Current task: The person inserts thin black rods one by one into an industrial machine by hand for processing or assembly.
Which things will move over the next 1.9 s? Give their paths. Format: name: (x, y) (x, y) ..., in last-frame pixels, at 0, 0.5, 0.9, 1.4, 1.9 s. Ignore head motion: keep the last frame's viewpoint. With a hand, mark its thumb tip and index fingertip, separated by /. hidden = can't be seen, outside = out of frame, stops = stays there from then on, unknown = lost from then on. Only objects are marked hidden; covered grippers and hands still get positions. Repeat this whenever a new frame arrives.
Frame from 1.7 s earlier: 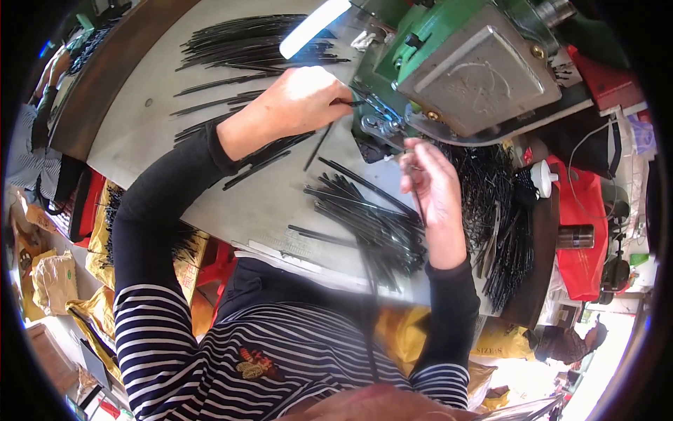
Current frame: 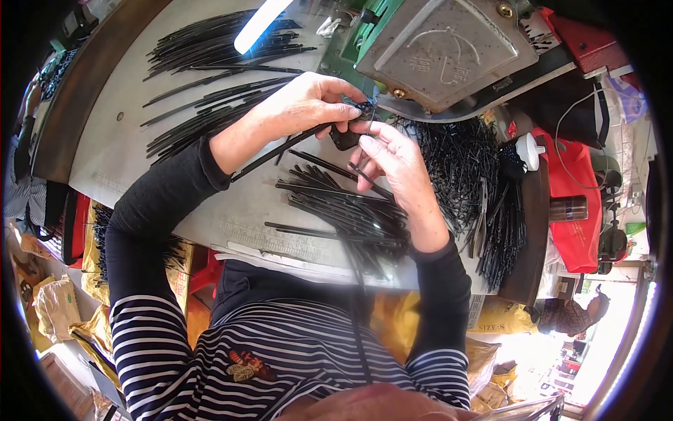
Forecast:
long black umbrella rib: (298, 138) (296, 137) (312, 146) (336, 137) (347, 102)
left hand: (359, 110)/(362, 103) (355, 115)/(341, 126) (356, 128)/(339, 138) (356, 142)/(333, 155) (348, 97)/(337, 113)
right hand: (366, 140)/(352, 133) (365, 140)/(351, 135) (353, 158)/(340, 160) (391, 137)/(373, 129) (413, 118)/(398, 114)

